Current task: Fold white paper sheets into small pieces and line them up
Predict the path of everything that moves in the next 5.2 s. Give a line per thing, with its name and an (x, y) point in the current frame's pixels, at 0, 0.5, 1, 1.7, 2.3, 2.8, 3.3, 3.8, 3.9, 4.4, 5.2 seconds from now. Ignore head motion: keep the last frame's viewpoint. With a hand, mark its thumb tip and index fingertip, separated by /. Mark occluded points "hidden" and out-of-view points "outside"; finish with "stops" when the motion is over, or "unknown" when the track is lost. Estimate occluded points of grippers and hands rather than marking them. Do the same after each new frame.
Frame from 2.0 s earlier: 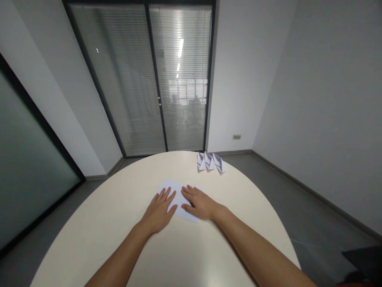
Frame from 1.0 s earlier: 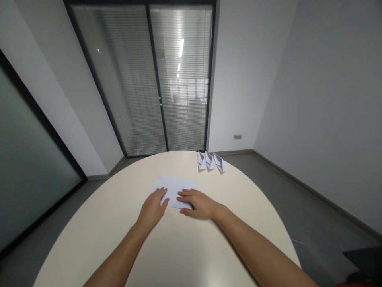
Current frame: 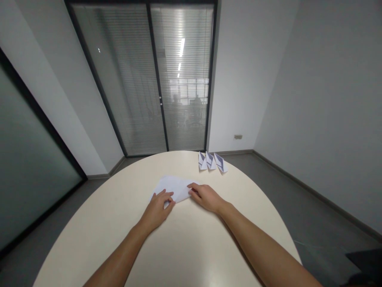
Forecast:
left hand: (173, 202)/(173, 205) (173, 203)/(176, 191) (176, 200)/(180, 194) (182, 210)/(187, 201) (181, 213)/(185, 201) (180, 211)/(185, 199) (178, 211)/(184, 199) (176, 212)/(185, 199) (176, 211)/(184, 199) (174, 212)/(182, 205) (174, 200)/(176, 196)
right hand: (191, 192)/(187, 188) (191, 194)/(185, 182) (180, 206)/(178, 191) (185, 205)/(184, 189) (191, 195)/(193, 184) (186, 199)/(187, 189) (185, 202)/(186, 192) (188, 198)/(189, 195) (187, 197)/(187, 194) (189, 196)/(183, 194) (186, 202)/(181, 199)

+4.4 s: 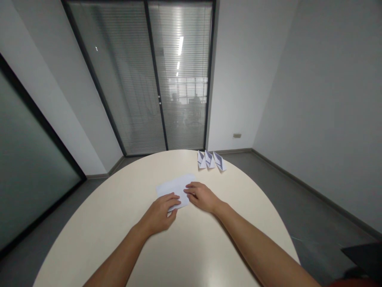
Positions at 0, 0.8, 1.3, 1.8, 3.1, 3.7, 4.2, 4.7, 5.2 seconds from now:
white paper sheet: (178, 193) (177, 192) (178, 193) (178, 194) (178, 193) (178, 193) (179, 193) (178, 198) (182, 206)
left hand: (174, 210)/(182, 204) (174, 199)/(176, 196) (173, 199)/(170, 181) (173, 200)/(174, 188) (176, 202)/(173, 193) (179, 204)/(179, 198) (181, 206)/(185, 206) (174, 199)/(175, 195) (175, 201)/(180, 200)
right hand: (189, 195)/(183, 193) (186, 201)/(180, 198) (186, 201)/(180, 193) (185, 205)/(178, 199) (184, 207)/(178, 195) (185, 206)/(178, 195) (184, 205)/(180, 196) (186, 206)/(179, 202) (185, 207)/(180, 196)

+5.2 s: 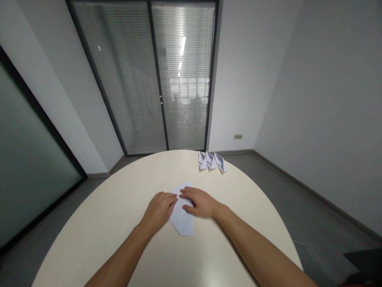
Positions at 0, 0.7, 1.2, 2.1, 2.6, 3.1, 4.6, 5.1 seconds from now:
white paper sheet: (181, 207) (179, 204) (179, 199) (179, 196) (179, 197) (180, 199) (181, 193) (178, 196)
right hand: (184, 208)/(179, 197) (186, 202)/(183, 196) (185, 206)/(183, 191) (184, 205)/(182, 195) (185, 197)/(184, 198) (190, 195)/(187, 195) (185, 200)/(184, 188) (185, 200)/(183, 197)

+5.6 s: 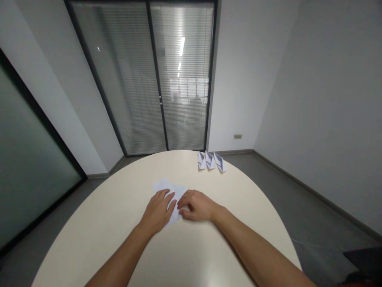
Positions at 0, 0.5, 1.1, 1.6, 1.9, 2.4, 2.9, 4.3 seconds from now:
white paper sheet: (174, 199) (173, 201) (174, 196) (177, 195) (177, 192) (178, 191) (177, 188) (177, 195)
left hand: (174, 201)/(175, 194) (175, 204)/(175, 199) (177, 209)/(178, 199) (175, 206)/(180, 204) (169, 203)/(173, 201) (166, 196)/(169, 197) (164, 194)/(164, 192) (160, 198)/(162, 193)
right hand: (182, 213)/(178, 211) (188, 198)/(183, 194) (183, 202)/(183, 198) (187, 202)/(181, 195) (186, 196)/(184, 197) (190, 190)/(189, 192) (191, 186)/(191, 187) (196, 190)/(193, 182)

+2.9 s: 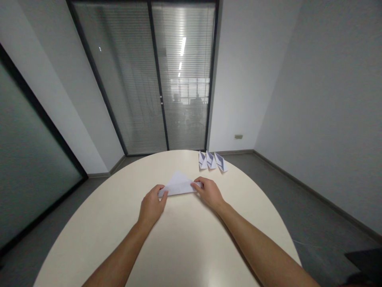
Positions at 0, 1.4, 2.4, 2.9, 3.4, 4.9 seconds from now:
white paper sheet: (178, 185) (179, 192) stops
left hand: (166, 191)/(165, 189) (162, 195)/(164, 190) (162, 196)/(163, 191) (160, 197)/(165, 193) (169, 199)/(169, 196) (180, 201)/(174, 191)
right hand: (193, 183)/(193, 185) (198, 188)/(195, 180) (197, 188)/(193, 183) (199, 190)/(194, 192) (192, 191)/(193, 194) (188, 196)/(183, 188)

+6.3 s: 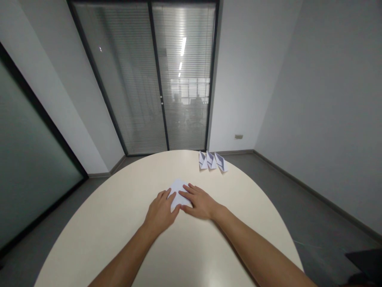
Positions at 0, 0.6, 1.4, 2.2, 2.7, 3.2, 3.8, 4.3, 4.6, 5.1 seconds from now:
left hand: (178, 204)/(176, 194) (177, 202)/(176, 195) (175, 202)/(173, 195) (171, 197)/(171, 199) (167, 197)/(169, 195) (165, 198)/(169, 192) (162, 199)/(168, 192) (162, 201)/(171, 199) (171, 199)/(171, 195) (173, 202)/(174, 193)
right hand: (182, 208)/(180, 191) (182, 208)/(180, 192) (187, 205)/(180, 196) (189, 197)/(185, 198) (192, 194)/(186, 192) (195, 191)/(188, 185) (198, 192)/(189, 192) (197, 191)/(192, 193) (192, 193)/(191, 196) (186, 206)/(181, 207)

